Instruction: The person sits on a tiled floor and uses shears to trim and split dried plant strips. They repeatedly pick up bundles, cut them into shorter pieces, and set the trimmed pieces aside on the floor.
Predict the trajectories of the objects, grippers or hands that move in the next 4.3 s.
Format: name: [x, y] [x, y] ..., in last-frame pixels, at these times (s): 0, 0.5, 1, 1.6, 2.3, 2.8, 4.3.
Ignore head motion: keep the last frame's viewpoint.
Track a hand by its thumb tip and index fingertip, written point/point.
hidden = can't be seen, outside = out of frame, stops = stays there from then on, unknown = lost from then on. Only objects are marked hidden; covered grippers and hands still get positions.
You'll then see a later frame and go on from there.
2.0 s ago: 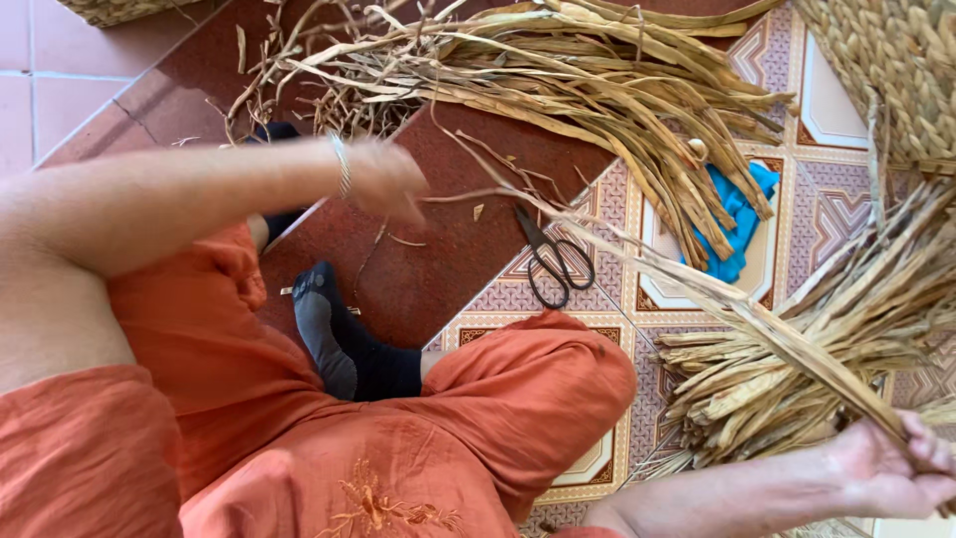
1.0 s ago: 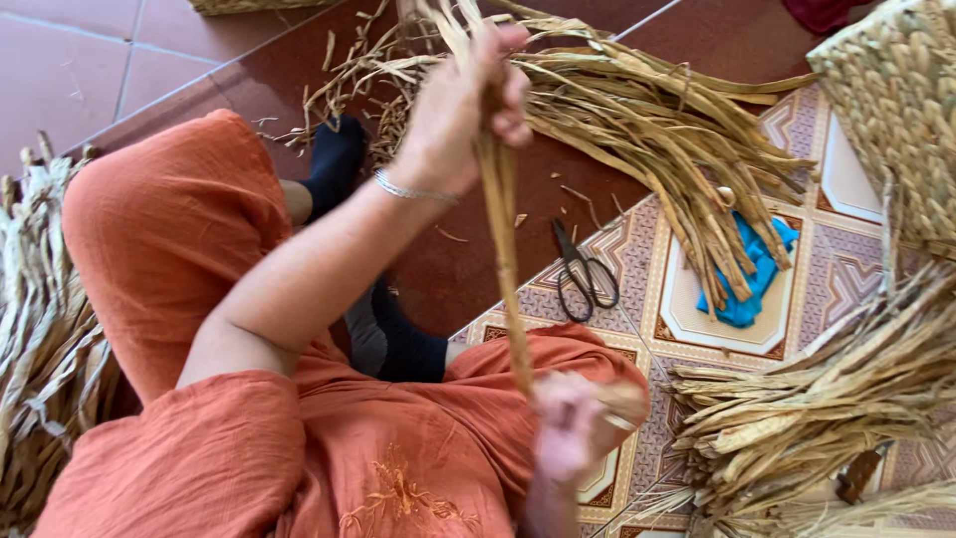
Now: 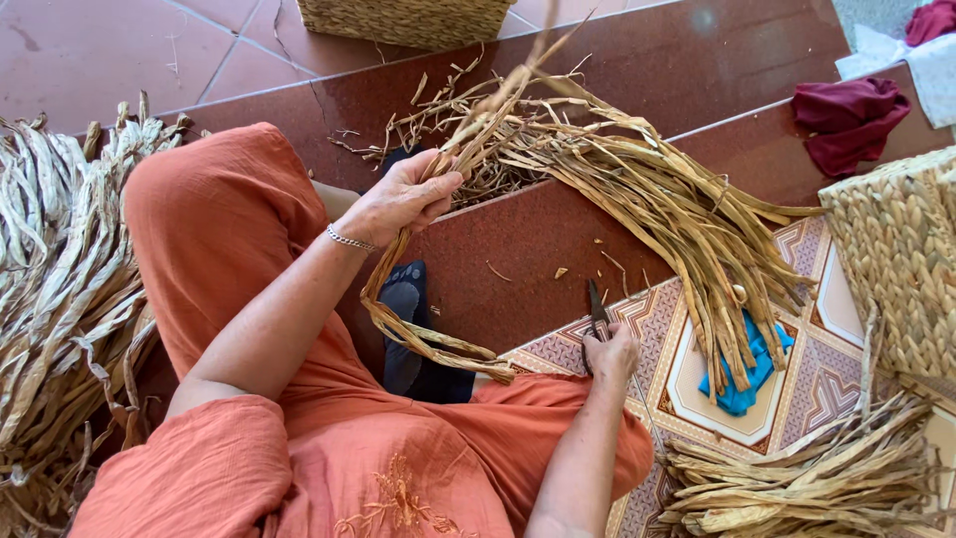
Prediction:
black metal shears: [599, 318] [595, 308] [503, 252] [508, 246] [564, 205] [586, 200] [622, 247]
left hand: [455, 178]/[458, 183] [447, 180]/[448, 184] [459, 202]/[456, 207] [451, 202]/[456, 215] [451, 226]/[457, 249] [457, 237]/[464, 256] [469, 260]/[470, 261]
right hand: [589, 336]/[611, 325] [590, 327]/[612, 317] [525, 272]/[499, 227] [522, 254]/[498, 234] [581, 214]/[549, 187] [611, 214]/[577, 181] [603, 246]/[618, 206]

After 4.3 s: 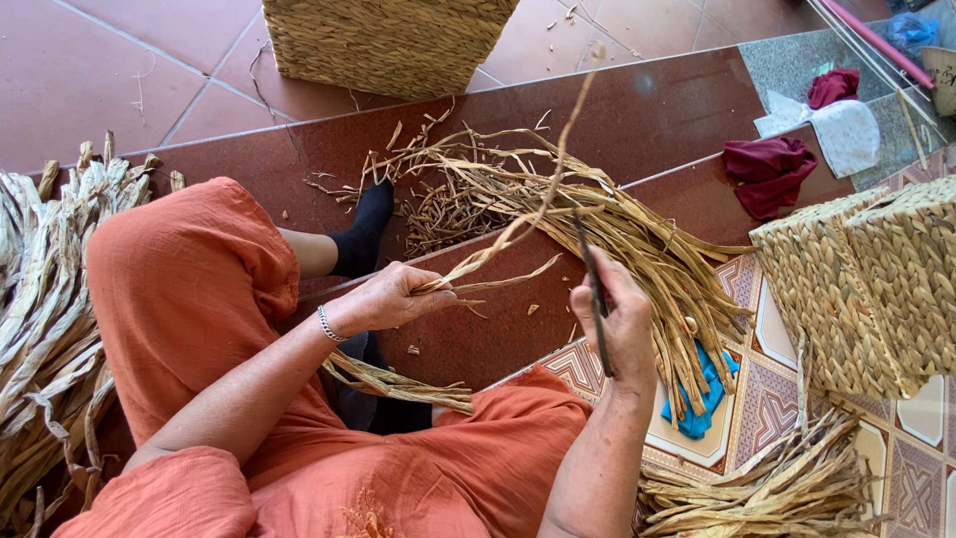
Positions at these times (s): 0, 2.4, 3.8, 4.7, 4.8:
black metal shears: [595, 290] [506, 306] stops
small bunch of dried plant strips: [381, 306] [419, 273] [390, 315] stops
left hand: [450, 300]/[450, 301] [261, 142]/[223, 129] [467, 322]/[469, 320] [469, 325]/[465, 324] [465, 318]/[461, 320]
right hand: [577, 288]/[586, 251] [452, 355]/[445, 361] [500, 325]/[501, 316] [505, 317]/[503, 310] [503, 324]/[512, 316]

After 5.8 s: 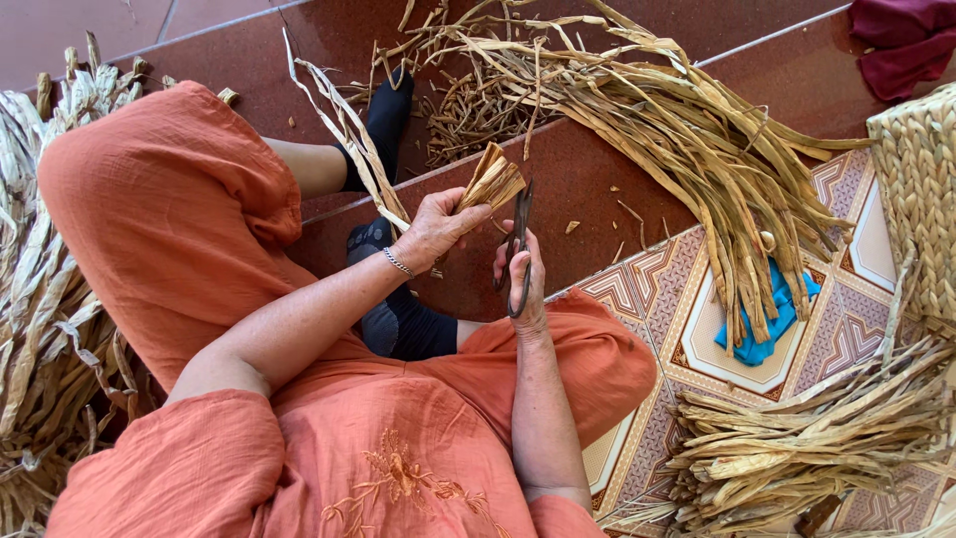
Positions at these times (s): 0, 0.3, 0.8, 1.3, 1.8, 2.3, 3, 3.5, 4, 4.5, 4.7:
small bunch of dried plant strips: [400, 221] [400, 221] [402, 221] [402, 230] [401, 228] [403, 233] [404, 232] [403, 231] [403, 224] [407, 229] [415, 239]
left hand: [487, 207]/[489, 209] [486, 209]/[488, 212] [488, 213]/[491, 214] [486, 209]/[486, 199] [485, 208]/[487, 207] [489, 220]/[488, 220] [492, 217]/[489, 216] [489, 221]/[487, 222] [492, 225]/[485, 203] [496, 233]/[495, 231] [505, 257]/[504, 256]
right hand: [523, 252]/[507, 221] [513, 253]/[507, 221] [513, 247]/[503, 226] [533, 259]/[524, 223] [508, 254]/[508, 223] [510, 250]/[517, 224] [522, 244]/[506, 241] [529, 249]/[506, 255] [509, 249]/[533, 230] [504, 244]/[515, 229] [527, 246]/[515, 229]

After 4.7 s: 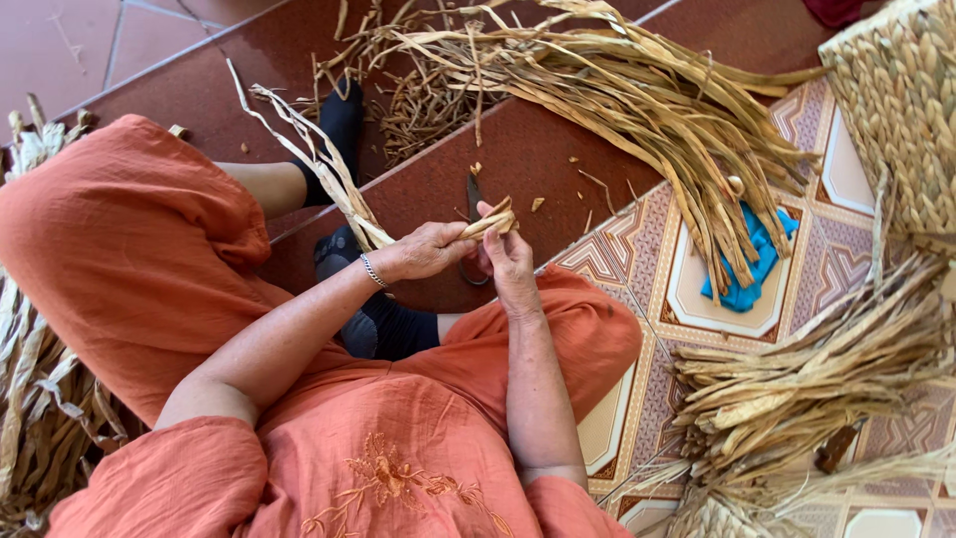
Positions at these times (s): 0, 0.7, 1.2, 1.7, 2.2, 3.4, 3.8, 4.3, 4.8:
small bunch of dried plant strips: [381, 242] [410, 224] [423, 212] outside [830, 396] hidden hidden hidden hidden
pair of long dried plant strips: hidden hidden hidden hidden hidden hidden hidden [578, 202] [575, 250]
left hand: [474, 245]/[473, 244] [450, 232]/[440, 230] [432, 231]/[435, 194] [437, 208]/[445, 155] [479, 233]/[495, 192] [500, 226]/[511, 198] [502, 230]/[512, 207] [568, 230]/[567, 235] [587, 211]/[591, 225]
right hand: [492, 231]/[479, 216] [591, 224]/[627, 221] [483, 234]/[479, 223] outside [790, 403]/[795, 407] [694, 258]/[712, 249] [694, 256]/[700, 256] [642, 343]/[637, 337] [617, 410]/[612, 406]

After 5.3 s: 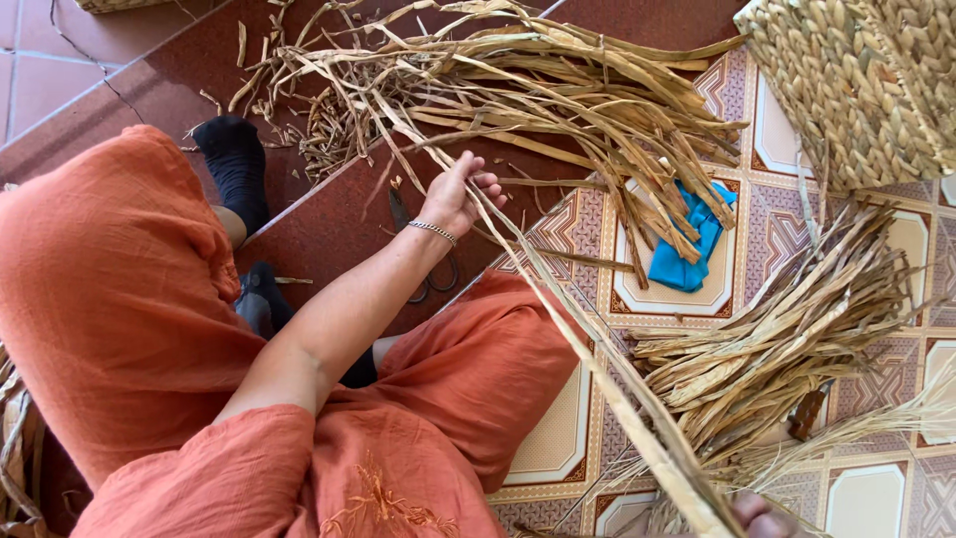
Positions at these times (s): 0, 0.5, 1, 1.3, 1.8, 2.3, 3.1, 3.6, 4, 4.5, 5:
black metal shears: [411, 239] [411, 239] [411, 239] [411, 239] [411, 239] [406, 243] [440, 224] [440, 226] [448, 227] [480, 215] [448, 229]
pair of long dried plant strips: [545, 284] [577, 275] [354, 148] [307, 165] [299, 217] [289, 210] [299, 213] [303, 212] [302, 215] stops
left hand: [471, 153]/[484, 163] [548, 247]/[547, 267] [189, 89]/[197, 87] [418, 219]/[420, 183] [400, 197]/[405, 191] [389, 175]/[390, 177] [412, 202]/[409, 203] [414, 205]/[411, 207] [409, 196]/[415, 197] [408, 197]/[412, 198] [413, 202]/[419, 205]
right hand: outside/[747, 537] [734, 404]/[743, 401] [530, 247]/[531, 236] [440, 226]/[441, 215] [428, 263]/[445, 244] [417, 266]/[434, 239] [453, 223]/[438, 202] [451, 223]/[440, 209] [455, 220]/[438, 215] [505, 212]/[474, 194] [457, 223]/[445, 227]

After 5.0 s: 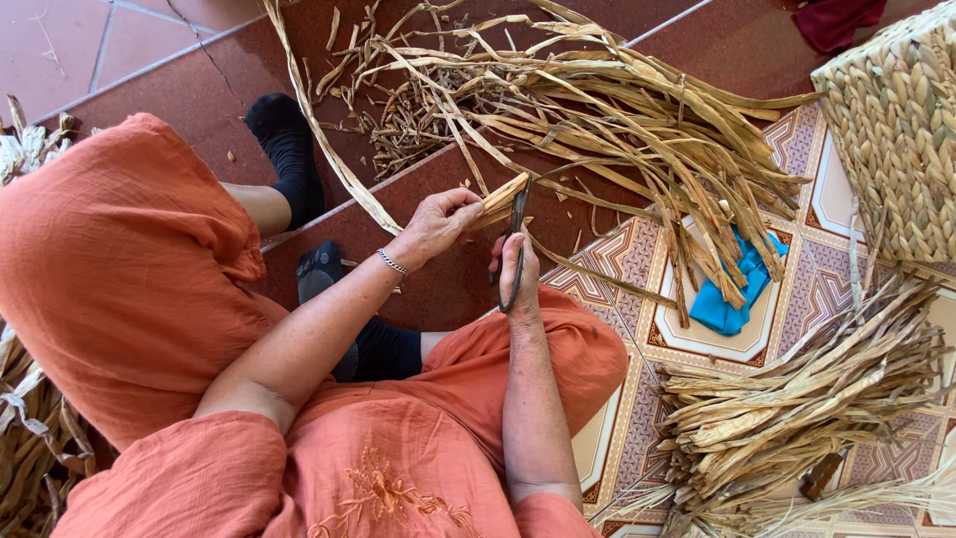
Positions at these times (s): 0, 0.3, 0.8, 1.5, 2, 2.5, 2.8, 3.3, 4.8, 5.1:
black metal shears: [514, 239] [517, 240] [538, 237] [578, 245] [545, 264] [531, 264] [539, 247] [565, 245] [539, 249] [518, 220]
pair of long dried plant strips: [373, 209] [374, 210] [374, 208] [410, 151] [371, 181] [307, 133] [312, 215] [324, 229] [322, 245] [296, 232]
left hand: [480, 207]/[484, 210] [481, 211]/[483, 213] [483, 212]/[486, 213] [510, 244]/[502, 245] [311, 106]/[322, 112] outside [354, 53]/[364, 50] [443, 194]/[446, 184] [343, 100]/[350, 103] [204, 67]/[210, 67]
right hand: [520, 233]/[502, 235] [516, 235]/[502, 236] [529, 225]/[524, 218] [557, 228]/[572, 218] [532, 260]/[542, 245] [520, 272]/[530, 252] [534, 234]/[548, 218] [569, 241]/[552, 210] [516, 242]/[536, 232] [514, 225]/[524, 204]

